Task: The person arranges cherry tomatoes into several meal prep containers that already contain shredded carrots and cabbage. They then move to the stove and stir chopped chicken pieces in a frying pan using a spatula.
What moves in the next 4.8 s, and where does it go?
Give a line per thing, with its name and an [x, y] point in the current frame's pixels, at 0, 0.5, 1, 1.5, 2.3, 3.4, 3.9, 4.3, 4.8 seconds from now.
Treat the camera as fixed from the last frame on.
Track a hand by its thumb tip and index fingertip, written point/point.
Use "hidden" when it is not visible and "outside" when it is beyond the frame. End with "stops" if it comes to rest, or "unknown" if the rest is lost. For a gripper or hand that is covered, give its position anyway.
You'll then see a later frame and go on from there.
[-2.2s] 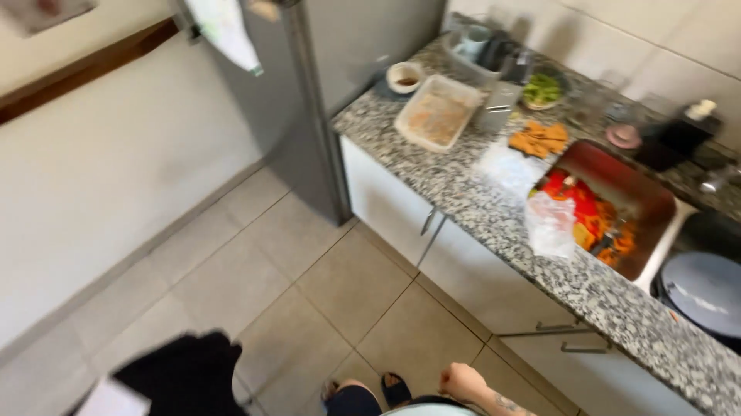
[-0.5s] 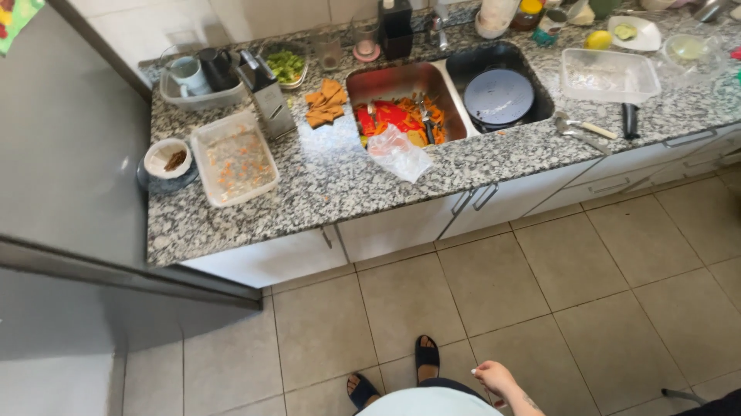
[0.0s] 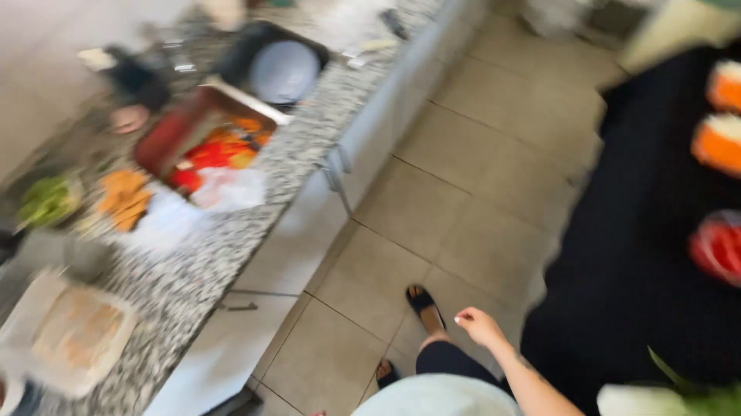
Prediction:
right hand: [458, 319]/[458, 319] [551, 402]/[548, 402] [699, 334]/[690, 330] outside outside outside outside outside outside

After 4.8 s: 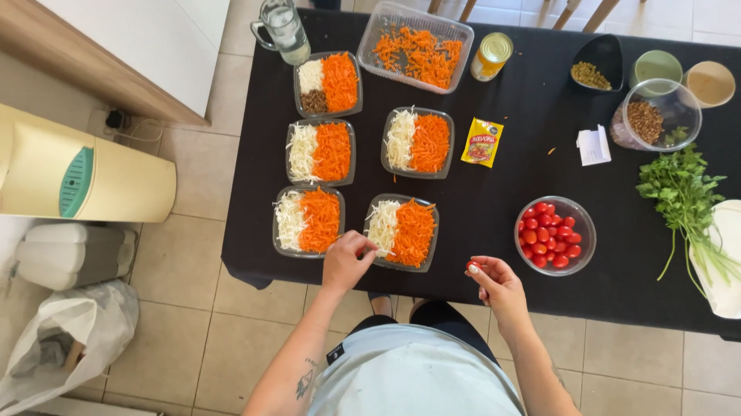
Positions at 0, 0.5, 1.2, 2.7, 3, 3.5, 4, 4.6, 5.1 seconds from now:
cherry tomato: [472, 266] [484, 272] [482, 273] [419, 257] [385, 247] stops
cherry tomato: hidden hidden hidden [351, 243] [369, 246] [370, 247] [376, 236] [371, 251] [371, 251]
left hand: [376, 251]/[374, 249] [374, 224]/[377, 220] [386, 232]/[384, 228] [360, 255]/[347, 229] [370, 257]/[369, 239] [370, 259]/[363, 239] [379, 242]/[378, 229] stops
right hand: [471, 267]/[473, 259] [484, 272]/[486, 264] [482, 273]/[485, 265] [415, 270]/[419, 249] [383, 256]/[387, 243] [398, 254]/[395, 231] [391, 239]/[406, 225] [578, 236]/[570, 226] [504, 224]/[507, 216]

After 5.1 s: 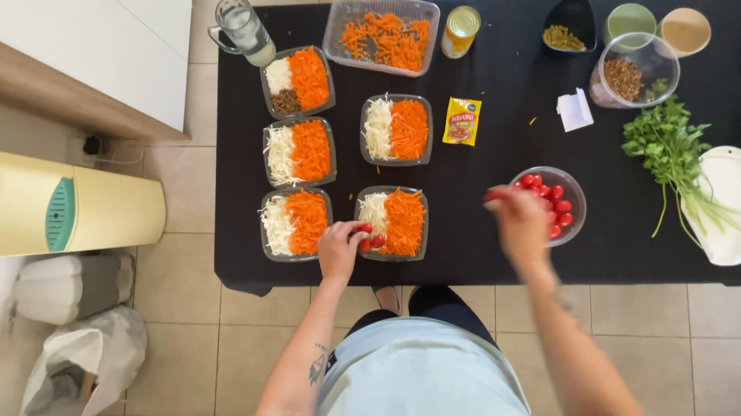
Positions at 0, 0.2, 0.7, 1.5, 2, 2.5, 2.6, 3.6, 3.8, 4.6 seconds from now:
cherry tomato: [491, 198] [407, 231] [378, 235] [388, 230] [388, 230] [382, 232] stops
left hand: [368, 236]/[364, 229] [367, 237]/[365, 230] [363, 243]/[361, 230] [379, 238]/[377, 226] [347, 242]/[346, 235] [361, 241]/[361, 232] [360, 242]/[360, 233] [546, 227]/[552, 220] [565, 235]/[571, 230] [491, 252]/[483, 245]
right hand: [494, 206]/[495, 198] [405, 236]/[406, 224] [378, 239]/[379, 228] [573, 212]/[576, 207] [500, 207]/[505, 197] [389, 238]/[385, 226] [388, 238]/[385, 228] [555, 226]/[560, 214] [590, 202]/[587, 192] [573, 213]/[571, 202]

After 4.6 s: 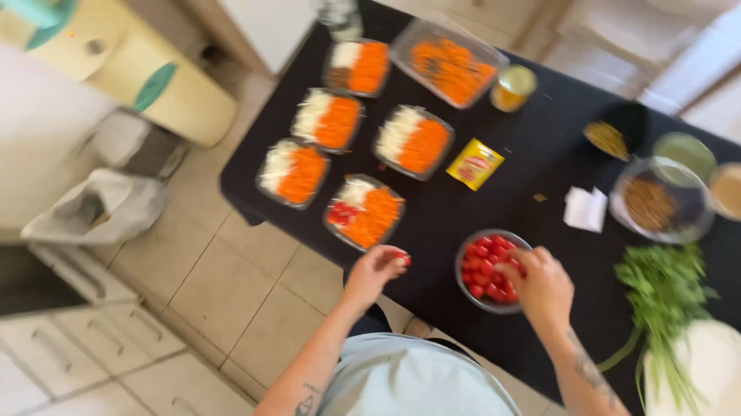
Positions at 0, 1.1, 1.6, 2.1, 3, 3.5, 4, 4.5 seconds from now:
pair of cherry tomatoes: [402, 260] [286, 182] [286, 184] [283, 183] [270, 171] stops
pair of cherry tomatoes: [512, 266] [278, 181] [275, 172] [276, 175] stops
left hand: [407, 257]/[407, 249] [252, 162]/[251, 154] [244, 165]/[252, 152] [244, 162]/[248, 151] [268, 163]/[262, 141] [474, 248]/[487, 236] [495, 258]/[507, 252] [503, 223]/[508, 230]
right hand: [497, 266]/[501, 257] [257, 181]/[262, 167] [260, 160]/[263, 147] [263, 161]/[260, 157] [445, 260]/[451, 252] [511, 269]/[519, 260] [519, 265]/[524, 250] [504, 270]/[518, 265]

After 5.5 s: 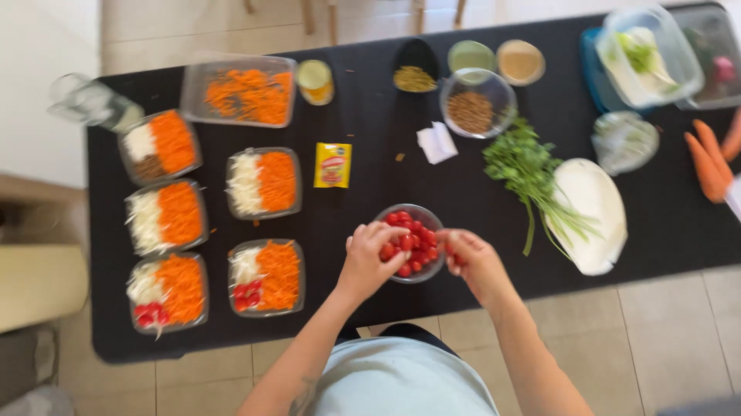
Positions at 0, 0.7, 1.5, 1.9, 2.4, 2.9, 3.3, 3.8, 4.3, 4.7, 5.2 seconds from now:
pair of cherry tomatoes: [389, 250] [162, 276] [129, 239] [135, 235] [145, 235] stops
pair of cherry tomatoes: [453, 254] [213, 252] [150, 231] [152, 227] [159, 234] stops
left hand: [405, 257]/[406, 236] [129, 285]/[119, 274] [90, 234]/[82, 220] [95, 242]/[91, 223] [113, 243]/[110, 226] [134, 242]/[126, 219] [288, 245]/[293, 227] [392, 255]/[392, 242] [357, 243]/[362, 239] [394, 248]/[399, 244] [398, 258]/[394, 248]
right hand: [449, 236]/[437, 232] [164, 268]/[168, 252] [106, 240]/[94, 219] [105, 239]/[95, 215] [144, 234]/[131, 221] [413, 236]/[412, 229] [408, 229]/[413, 215] [411, 250]/[421, 237] [399, 234]/[406, 223] [417, 245]/[417, 240] [420, 249]/[420, 244]

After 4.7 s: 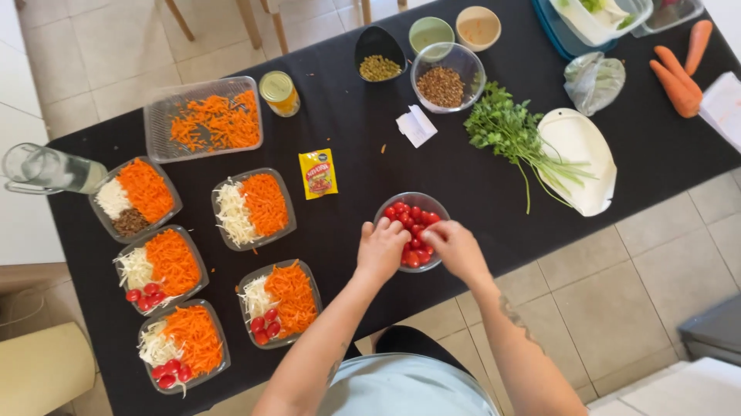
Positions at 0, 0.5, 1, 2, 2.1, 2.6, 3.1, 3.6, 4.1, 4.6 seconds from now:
cherry tomato: hidden hidden hidden [158, 392] [158, 392] [158, 392] [178, 394] [55, 328] [21, 225] [3, 219]
cherry tomato: hidden hidden hidden hidden hidden hidden [383, 250] [258, 290] [223, 232] [208, 218]
left hand: [399, 247]/[403, 241] [405, 256]/[399, 247] [378, 216]/[378, 205] [272, 275]/[264, 262] [235, 285]/[227, 273] [240, 373]/[242, 367] [278, 362]/[280, 374] [242, 294]/[259, 295] [204, 237]/[197, 231] [187, 231]/[182, 224]
right hand: [422, 238]/[421, 233] [426, 241]/[424, 236] [401, 258]/[403, 248] [314, 254]/[315, 256] [319, 281]/[323, 277] [341, 302]/[345, 300] [380, 247]/[384, 246] [246, 303]/[238, 286] [224, 242]/[225, 228] [219, 226]/[202, 216]

